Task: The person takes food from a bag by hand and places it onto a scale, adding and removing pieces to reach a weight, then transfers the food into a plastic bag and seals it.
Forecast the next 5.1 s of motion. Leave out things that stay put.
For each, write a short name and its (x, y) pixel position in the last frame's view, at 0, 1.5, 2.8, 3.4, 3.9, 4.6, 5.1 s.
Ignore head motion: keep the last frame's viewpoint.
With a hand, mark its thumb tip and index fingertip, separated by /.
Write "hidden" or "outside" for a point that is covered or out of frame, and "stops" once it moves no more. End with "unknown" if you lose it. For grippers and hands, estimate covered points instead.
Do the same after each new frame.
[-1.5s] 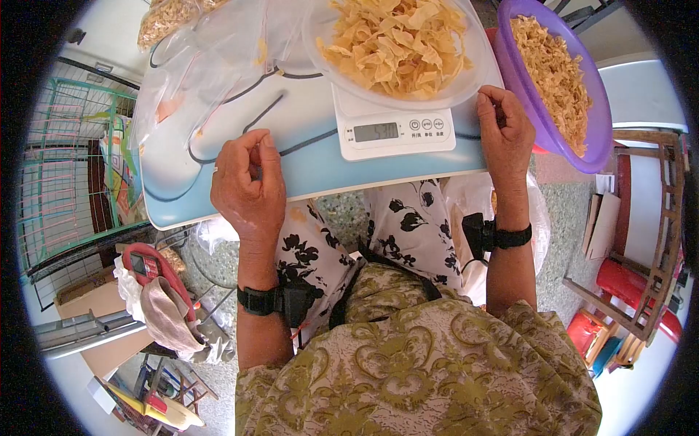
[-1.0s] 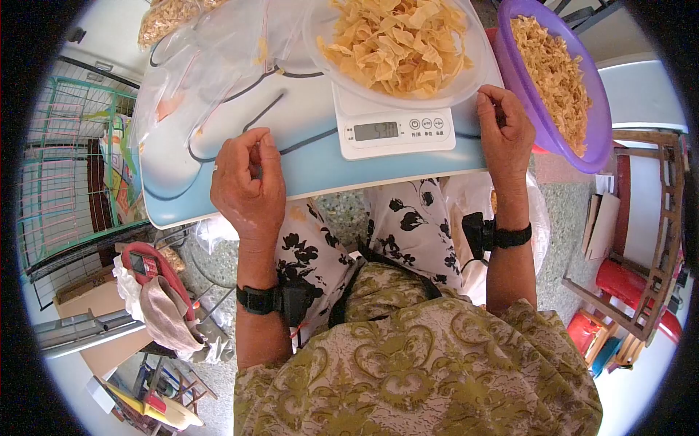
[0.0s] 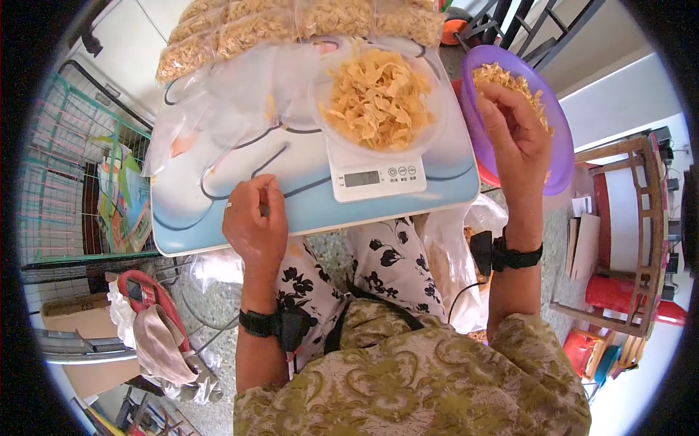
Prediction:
small pinch of dried yellow food strips: hidden (426, 51) (424, 58) (508, 66) (510, 240) hidden hidden
right hand: (487, 102)/(487, 89) (442, 36)/(443, 30) (448, 41)/(447, 31) (527, 81)/(521, 59) (518, 234)/(517, 230) (479, 161)/(480, 152) (415, 133)/(417, 93)

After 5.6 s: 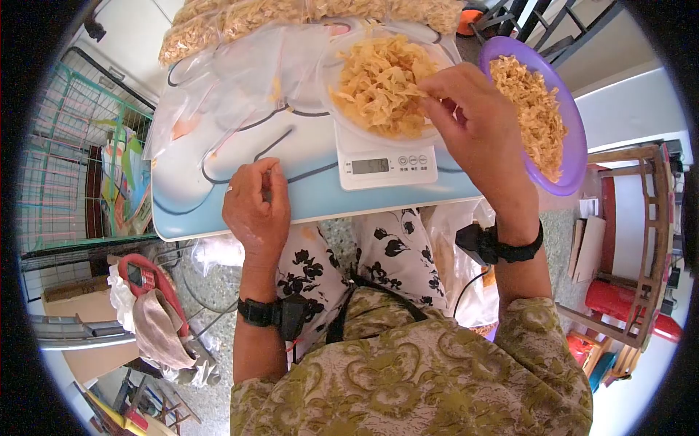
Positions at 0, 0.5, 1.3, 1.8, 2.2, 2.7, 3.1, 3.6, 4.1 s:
large white plastic bag of dried food: (464, 267) (464, 267) (464, 267) (464, 267) (464, 267) (464, 267) (464, 267) (522, 278) (538, 302)
clump of dried yellow food strips: (417, 94) (470, 54) (465, 56) (473, 57) (489, 79) (516, 238) hidden hidden hidden
right hand: (428, 104)/(431, 87) (480, 65)/(481, 48) (479, 69)/(483, 48) (487, 68)/(490, 47) (510, 88)/(513, 68) (522, 235)/(518, 234) (498, 251)/(499, 240) (438, 295)/(441, 288) (430, 308)/(431, 294)

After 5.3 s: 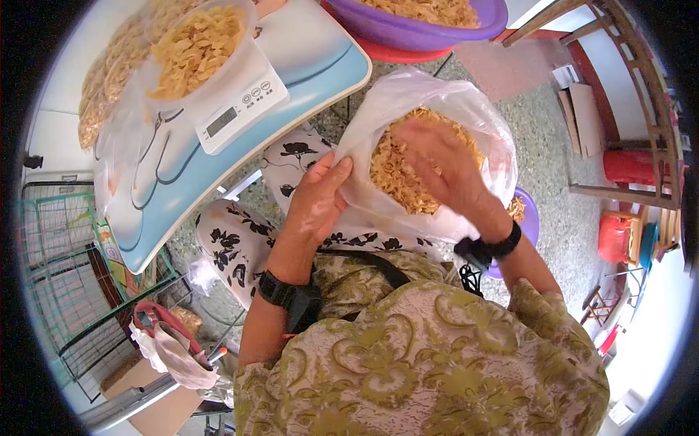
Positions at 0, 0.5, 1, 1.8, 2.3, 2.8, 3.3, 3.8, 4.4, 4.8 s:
large white plastic bag of dried food: (424, 161) (417, 164) (435, 172) (439, 159) (440, 152) (442, 155) (441, 153) (436, 158) (445, 158) (440, 155)
left hand: (348, 155)/(360, 147) (358, 172)/(375, 156) (378, 157)/(377, 144) (390, 160)/(370, 142) (395, 141)/(385, 146) (392, 128)/(393, 139) (379, 130)/(375, 145) (377, 119)/(383, 125) (381, 123)/(390, 130) (382, 121)/(389, 131)
right hand: (413, 161)/(400, 130) (391, 129)/(357, 93) (438, 136)/(430, 120) (414, 91)/(411, 103) (432, 102)/(430, 89) (478, 219)/(473, 243) (489, 201)/(483, 197) (475, 216)/(460, 213) (510, 144)/(520, 124) (498, 114)/(493, 115)

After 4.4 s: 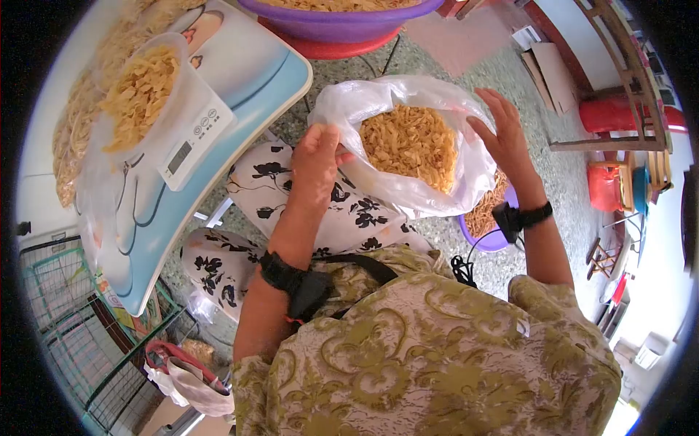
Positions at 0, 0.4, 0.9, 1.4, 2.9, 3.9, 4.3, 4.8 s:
large white plastic bag of dried food: (406, 144) (402, 140) (405, 141) (401, 126) (414, 148) (405, 145) (384, 145) (338, 172)
left hand: (334, 122)/(345, 127) (334, 121)/(344, 129) (331, 121)/(339, 132) (329, 116)/(336, 125) (383, 168)/(380, 154) (365, 158)/(364, 146) (362, 157)/(359, 149) (282, 164)/(279, 156)
right hand: (474, 115)/(480, 93) (458, 87)/(453, 89) (467, 76)/(462, 77) (431, 104)/(426, 62) (414, 223)/(408, 221) (415, 164)/(403, 145) (392, 187)/(388, 184) (388, 138)/(384, 131)

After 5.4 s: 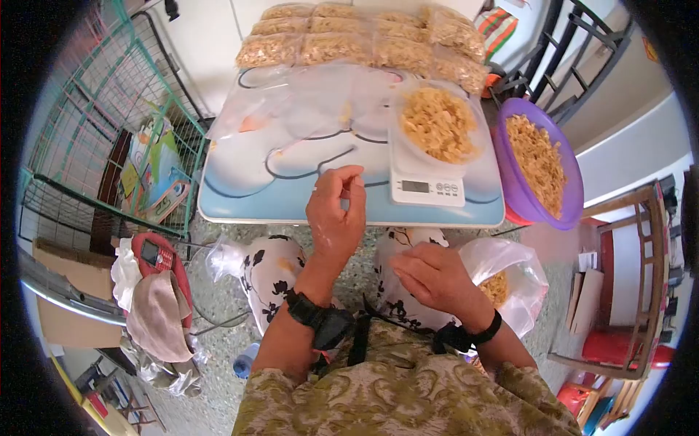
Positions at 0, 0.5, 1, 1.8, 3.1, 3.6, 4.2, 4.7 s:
clear zip bag: (260, 109) (260, 109) (252, 121) (305, 103) (367, 206) (376, 213) stops
left hand: (359, 177)/(358, 169) (318, 177)/(318, 176) (278, 178)/(277, 172) (280, 167)/(279, 158) (306, 173)/(320, 164) (343, 194)/(350, 203) (335, 187)/(337, 199) (334, 189)/(331, 190)
right hand: (403, 273)/(398, 261) (305, 133)/(295, 119) (236, 134)/(224, 110) (312, 102)/(298, 96) (355, 175)/(343, 177) (359, 194)/(358, 193) (365, 191)/(366, 189) (393, 175)/(410, 150)

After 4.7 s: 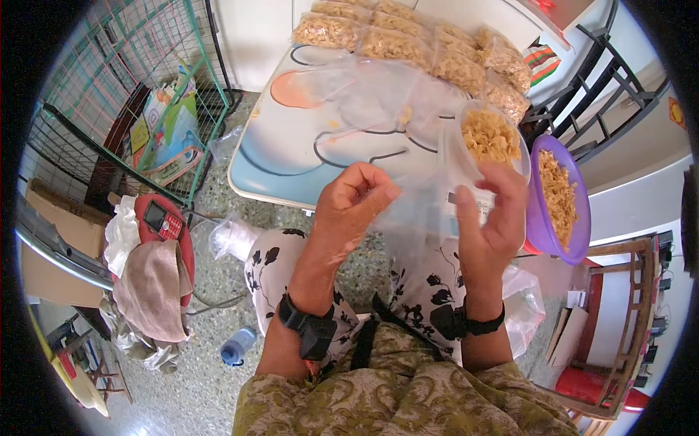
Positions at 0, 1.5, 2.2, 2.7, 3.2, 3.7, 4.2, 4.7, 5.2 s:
clear zip bag: (415, 218) (401, 200) (416, 178) (450, 167) (449, 154) (414, 147) (403, 117) (418, 106) hidden
few dried yellow food strips: hidden hidden hidden hidden hidden hidden (503, 134) (492, 129) (519, 123)
left hand: (395, 188)/(389, 189) (390, 177)/(383, 174) (388, 173)/(371, 170) (431, 193)/(422, 185) (454, 226)/(447, 218) (395, 160)/(388, 165) (395, 118)/(386, 125) (420, 117)/(414, 121) unknown
right hand: (460, 187)/(485, 168) (421, 197)/(421, 179) (444, 191)/(456, 187) (461, 240)/(465, 202) (446, 224)/(444, 224) (479, 207)/(470, 189) (514, 134)/(523, 111) (490, 133)/(496, 123) (514, 128)/(516, 119)

